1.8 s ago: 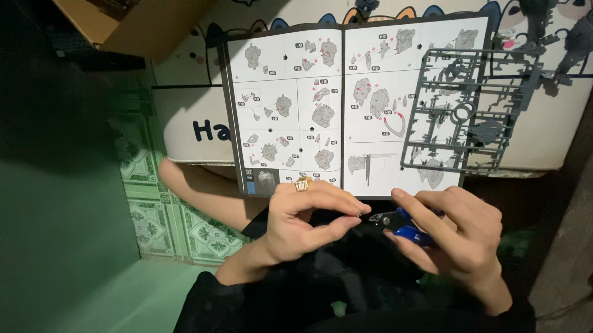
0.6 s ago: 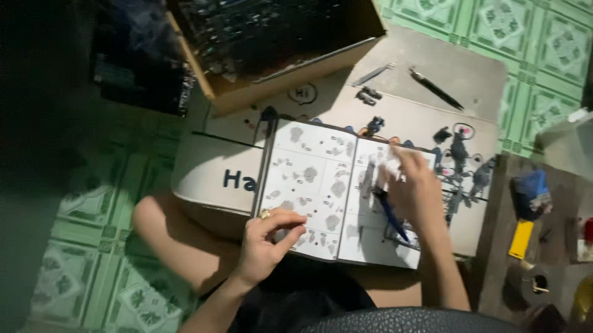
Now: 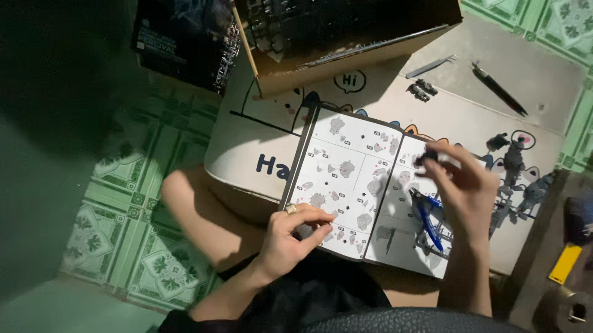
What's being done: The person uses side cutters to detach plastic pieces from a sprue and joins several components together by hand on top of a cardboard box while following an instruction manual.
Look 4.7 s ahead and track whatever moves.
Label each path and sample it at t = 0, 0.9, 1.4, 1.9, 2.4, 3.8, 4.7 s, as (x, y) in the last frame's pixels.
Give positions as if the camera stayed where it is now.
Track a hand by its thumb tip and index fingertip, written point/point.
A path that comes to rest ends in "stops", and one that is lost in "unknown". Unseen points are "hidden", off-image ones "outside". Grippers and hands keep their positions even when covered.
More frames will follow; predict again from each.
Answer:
dark gray-blue model subassembly: (427, 157) (410, 253) (409, 266) (411, 263) (413, 265) (403, 253) (392, 245)
left hand: (330, 226)/(332, 219) (398, 250)/(400, 241) (404, 254)/(407, 247) (410, 257)/(418, 253) (412, 264)/(421, 261) (407, 259)/(415, 248) (399, 240)/(404, 232)
right hand: (425, 163)/(429, 147) (427, 263)/(426, 242) (428, 272)/(425, 253) (419, 270)/(422, 254) (421, 273)/(422, 259) (405, 262)/(408, 245) (395, 252)/(398, 236)

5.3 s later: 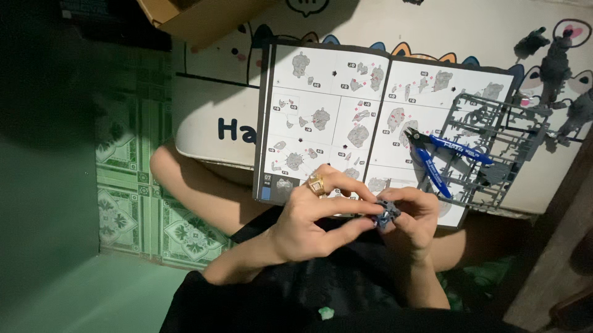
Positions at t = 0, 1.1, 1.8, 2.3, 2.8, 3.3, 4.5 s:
dark gray-blue model subassembly: (385, 215) (387, 221) (385, 224) (383, 229) (379, 231) (384, 240) (420, 281)
left hand: (375, 221)/(379, 208) (377, 223)/(378, 217) (372, 227)/(373, 220) (371, 230)/(371, 223) (366, 233)/(364, 225) (367, 246)/(367, 236) (410, 297)/(412, 295)
right hand: (393, 217)/(383, 197) (393, 230)/(391, 206) (392, 232)/(389, 209) (387, 237)/(386, 214) (384, 240)/(388, 218) (391, 245)/(394, 226) (413, 278)/(418, 265)

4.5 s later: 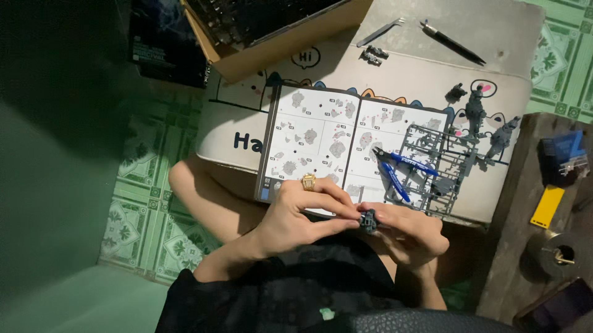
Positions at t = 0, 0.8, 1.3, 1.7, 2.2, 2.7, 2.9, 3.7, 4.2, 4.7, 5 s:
dark gray-blue model subassembly: (368, 221) (356, 214) (356, 207) (360, 200) (346, 195) (338, 185) (340, 180) (343, 188) (341, 200) (332, 215) (332, 213)
left hand: (358, 222)/(357, 215) (342, 213)/(341, 213) (341, 207)/(342, 204) (353, 207)/(354, 191) (337, 195)/(339, 185) (332, 187)/(328, 169) (331, 178)/(327, 163) (327, 180)/(332, 167) (333, 202)/(329, 185) (324, 223)/(322, 214) (322, 217)/(323, 208)
right hand: (370, 234)/(369, 216) (360, 226)/(358, 210) (355, 216)/(362, 198) (365, 207)/(373, 188) (349, 200)/(348, 184) (345, 195)/(350, 176) (348, 192)/(350, 174) (349, 201)/(353, 181) (349, 213)/(351, 196) (333, 224)/(335, 207) (337, 227)/(338, 205)

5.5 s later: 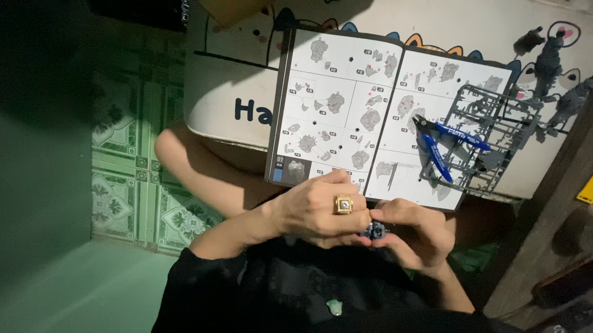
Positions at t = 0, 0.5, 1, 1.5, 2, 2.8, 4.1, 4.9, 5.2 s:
dark gray-blue model subassembly: (373, 230) (329, 210) (345, 229) (408, 248) (410, 249) (405, 247) (406, 234) (387, 217) (373, 201)
left hand: (367, 244)/(368, 222) (312, 218)/(323, 196) (334, 244)/(340, 223) (408, 256)/(404, 237) (423, 282)/(404, 253) (416, 273)/(417, 241) (398, 236)/(404, 224) (381, 225)/(379, 209) (370, 208)/(366, 199)
right hand: (375, 239)/(373, 209) (337, 223)/(338, 196) (348, 238)/(347, 216) (409, 250)/(410, 231) (406, 246)/(406, 226) (402, 245)/(412, 230) (406, 235)/(419, 225) (390, 225)/(402, 214) (385, 214)/(389, 201)

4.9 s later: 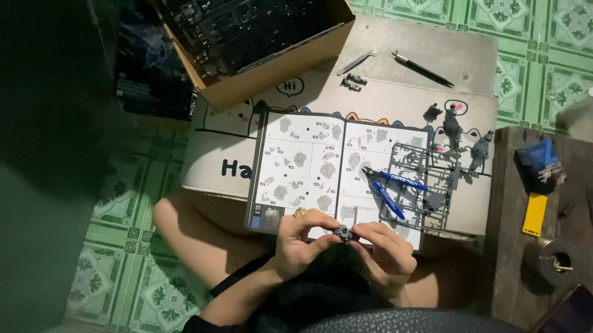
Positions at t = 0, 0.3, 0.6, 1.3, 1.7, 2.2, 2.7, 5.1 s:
dark gray-blue model subassembly: (344, 233) (335, 224) (332, 229) (329, 240) (334, 246) (336, 246) (328, 242) (342, 193)
left hand: (338, 238)/(336, 226) (330, 228)/(327, 221) (329, 234)/(329, 222) (321, 238)/(330, 226) (331, 254)/(329, 232) (331, 254)/(326, 235) (324, 247)/(321, 231) (185, 203)/(142, 321)
right hand: (349, 242)/(356, 229) (346, 237)/(348, 224) (340, 237)/(341, 228) (342, 239)/(345, 228) (350, 254)/(344, 243) (346, 246)/(339, 236) (335, 239)/(329, 246) (445, 207)/(454, 199)

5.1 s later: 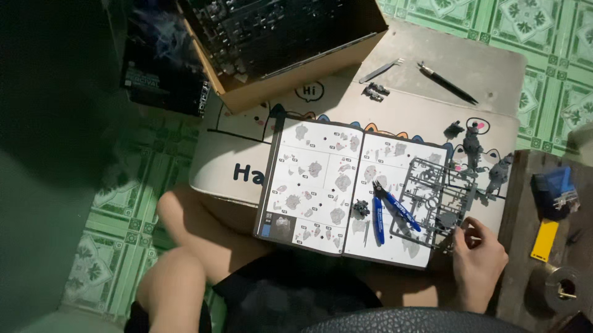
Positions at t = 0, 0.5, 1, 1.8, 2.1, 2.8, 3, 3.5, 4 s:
dark gray plastic sprue: (434, 204) (471, 215) (469, 89) (291, 27) (293, 35) hidden hidden hidden hidden
stack of gray and white sprues: (278, 32) (278, 32) (278, 32) (278, 32) (269, 5) (259, 15) (259, 19) (256, 21) (272, 40)
left hand: (204, 213)/outside (267, 178)/(269, 173) (233, 176)/(237, 169) (174, 213)/(164, 191) (177, 208)/(164, 190) (177, 212)/(167, 190) (175, 208)/(166, 189) (176, 208)/(169, 190) (180, 204)/(174, 188)
right hand: (459, 227)/(467, 219) (518, 248)/(522, 238) (567, 102)/(555, 82) (323, 25)/(311, 13) (320, 15)/outside (277, 3)/outside (276, 5)/outside outside outside

